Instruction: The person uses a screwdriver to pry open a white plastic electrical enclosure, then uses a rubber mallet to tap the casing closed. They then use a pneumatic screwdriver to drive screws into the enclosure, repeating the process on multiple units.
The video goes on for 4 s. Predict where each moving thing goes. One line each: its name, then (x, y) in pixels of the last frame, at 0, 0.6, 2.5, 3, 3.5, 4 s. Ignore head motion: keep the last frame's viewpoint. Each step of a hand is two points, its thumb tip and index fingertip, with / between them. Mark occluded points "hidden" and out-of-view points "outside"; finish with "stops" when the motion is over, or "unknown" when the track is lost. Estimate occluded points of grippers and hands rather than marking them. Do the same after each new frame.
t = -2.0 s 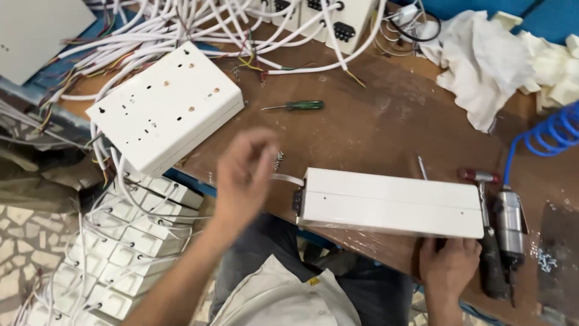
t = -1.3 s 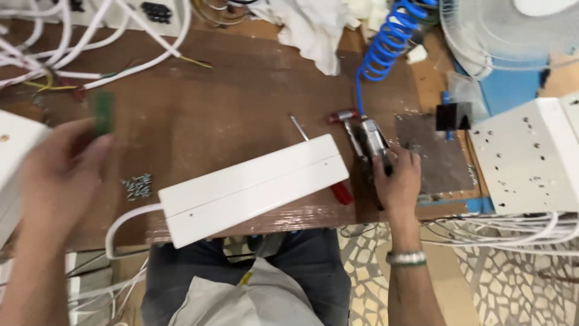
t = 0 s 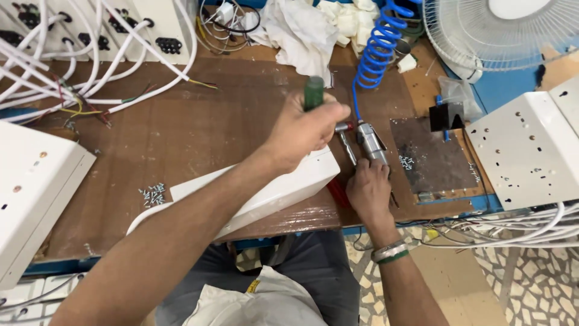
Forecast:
green-handled screwdriver: (314, 101) (337, 113) (353, 131) (351, 136) (327, 90) (120, 156)
red-tipped mallet: (351, 156) (386, 159) (570, 183) (472, 89) (466, 147) (280, 165)
left hand: (344, 108)/(323, 128) (367, 123)/(342, 142) (369, 144)/(352, 155) (366, 147)/(353, 159) (351, 95)/(337, 115) (143, 140)/(143, 181)
right hand: (356, 178)/(361, 167) (386, 177)/(389, 166) (525, 166)/(531, 166) (482, 132)/(496, 146) (424, 176)/(432, 193) (264, 199)/(276, 160)

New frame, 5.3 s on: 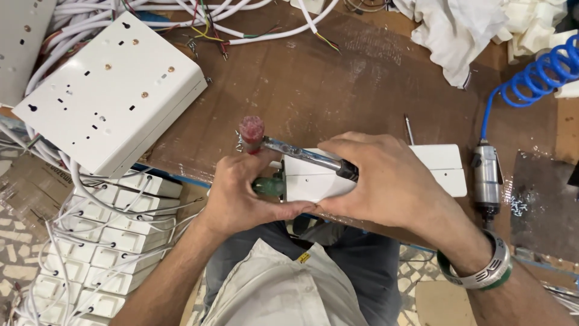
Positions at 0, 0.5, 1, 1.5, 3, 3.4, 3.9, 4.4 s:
white enclosure with cable: (371, 174) (377, 174) (382, 176) (384, 177) (361, 175) stops
green-handled screwdriver: (268, 187) (214, 196) (285, 152) (341, 154) (329, 142) (321, 154) (317, 119) (238, 75)
red-tipped mallet: (308, 156) (316, 154) (348, 154) (307, 130) hidden outside (463, 191) (459, 211)
left hand: (305, 207)/(286, 162) (263, 188)/(272, 211) (323, 136)/(312, 168) (371, 161)/(343, 181) (358, 145)/(330, 169) (351, 149)/(326, 174) (361, 119)/(323, 153) (276, 80)/(265, 84)
right hand: (320, 208)/(325, 152) (324, 201)/(327, 147) (327, 202)/(332, 157) (327, 193)/(334, 163) (564, 159)/outside (535, 135)/(551, 139) (457, 196)/(465, 183) (467, 183)/(504, 185)

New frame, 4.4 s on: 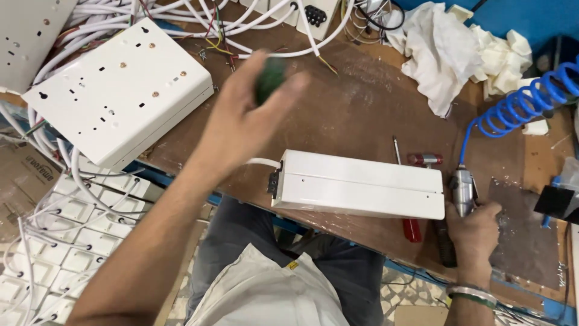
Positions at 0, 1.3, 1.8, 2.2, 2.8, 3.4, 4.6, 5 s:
white enclosure with cable: (360, 186) (360, 186) (360, 186) (360, 186) (361, 180) (377, 149) (375, 157) (375, 157)
green-handled screwdriver: (268, 81) (206, 130) stops
silver pneumatic screwdriver: (464, 195) (417, 129) (429, 110) (437, 129) (509, 156) (465, 102) (473, 118) (488, 121)
left hand: (298, 90)/(285, 93) (229, 139)/(226, 142) (226, 134)/(226, 133) (283, 170)/(292, 163) (303, 203)/(294, 147) (324, 162)/(317, 109) (327, 111)/(340, 97) (332, 110)/(351, 110)
right hand: (448, 206)/(480, 209) (426, 149)/(393, 150) (433, 136)/(401, 139) (441, 135)/(409, 135) (453, 138)/(423, 141) (449, 83)/(416, 87) (445, 89)/(413, 92) (453, 92)/(419, 95)

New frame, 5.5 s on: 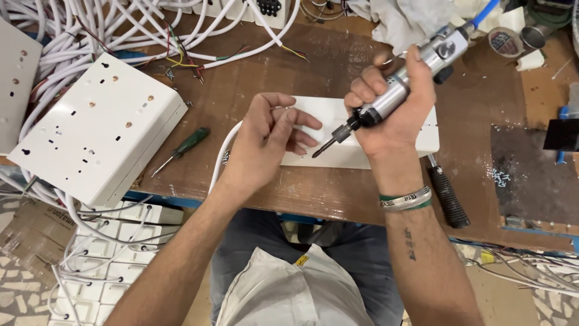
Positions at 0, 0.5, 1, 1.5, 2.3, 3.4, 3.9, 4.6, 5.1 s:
white enclosure with cable: (348, 133) (348, 133) (348, 133) (348, 133) (348, 133) (345, 133) (360, 142) (363, 141) (365, 136)
silver pneumatic screwdriver: (407, 81) (423, 89) (422, 88) (424, 89) outside (356, 48) (347, 29) (359, 67) (345, 49)
small silver screw: hidden (309, 124) (310, 127) (310, 127) (301, 114) (290, 117) (284, 121) (281, 117) (280, 117)
left hand: (290, 115)/(291, 106) (305, 135)/(312, 124) (305, 137)/(309, 125) (304, 136)/(308, 126) (295, 121)/(294, 88) (280, 125)/(282, 90) (338, 150)/(305, 104) (330, 140)/(308, 102) (335, 137)/(308, 104)
right hand: (417, 53)/(387, 62) (466, 65)/(414, 59) (464, 68)/(415, 60) (464, 68)/(416, 61) outside (301, 54)/(300, 32) (282, 65)/(286, 40) (285, 87)/(304, 65) (279, 76)/(293, 57)

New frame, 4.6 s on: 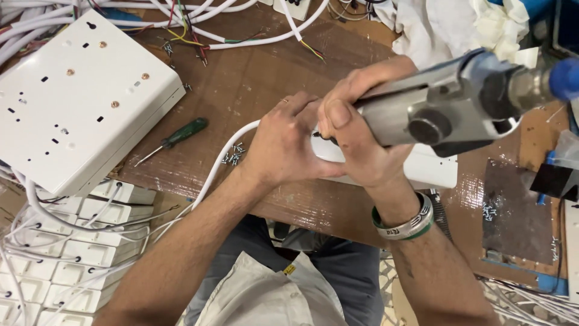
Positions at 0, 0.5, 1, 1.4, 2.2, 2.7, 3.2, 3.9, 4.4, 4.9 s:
white enclosure with cable: (366, 158) (367, 154) (364, 152) (362, 146) (370, 159) stops
silver pneumatic screwdriver: (425, 107) (410, 81) (414, 64) (399, 45) (391, 66) (436, 76) (450, 94) (416, 111) outside outside
small silver screw: hidden hidden hidden hidden hidden hidden hidden hidden (371, 168) (421, 216)
left hand: (345, 158)/(330, 115) (350, 156)/(328, 115) (353, 163)/(329, 109) (350, 161)/(324, 98) unknown
right hand: (331, 107)/(360, 87) (325, 91)/(345, 73) (327, 79)/(345, 61) (340, 42)/(348, 14) (344, 52)/(372, 25) (401, 63)/(393, 45) (388, 89)/(394, 56) (414, 69)/(407, 44) outside outside

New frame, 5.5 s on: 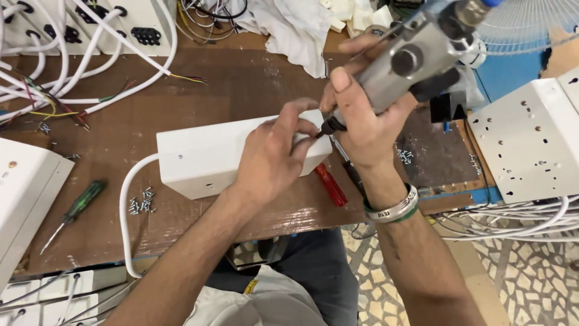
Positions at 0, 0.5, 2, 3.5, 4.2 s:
white enclosure with cable: (237, 156) (242, 156) (250, 158) stops
silver pneumatic screwdriver: (398, 68) (389, 71) (392, 85) (412, 92) (410, 98)
left hand: (303, 145)/(309, 105) (307, 149)/(312, 107) (333, 159)/(300, 115) (324, 156)/(314, 128) (323, 157)/(310, 123)
right hand: (338, 76)/(351, 45) (335, 81)/(350, 51) (343, 85)/(350, 59) (374, 85)/(381, 62) (379, 87)/(386, 62)

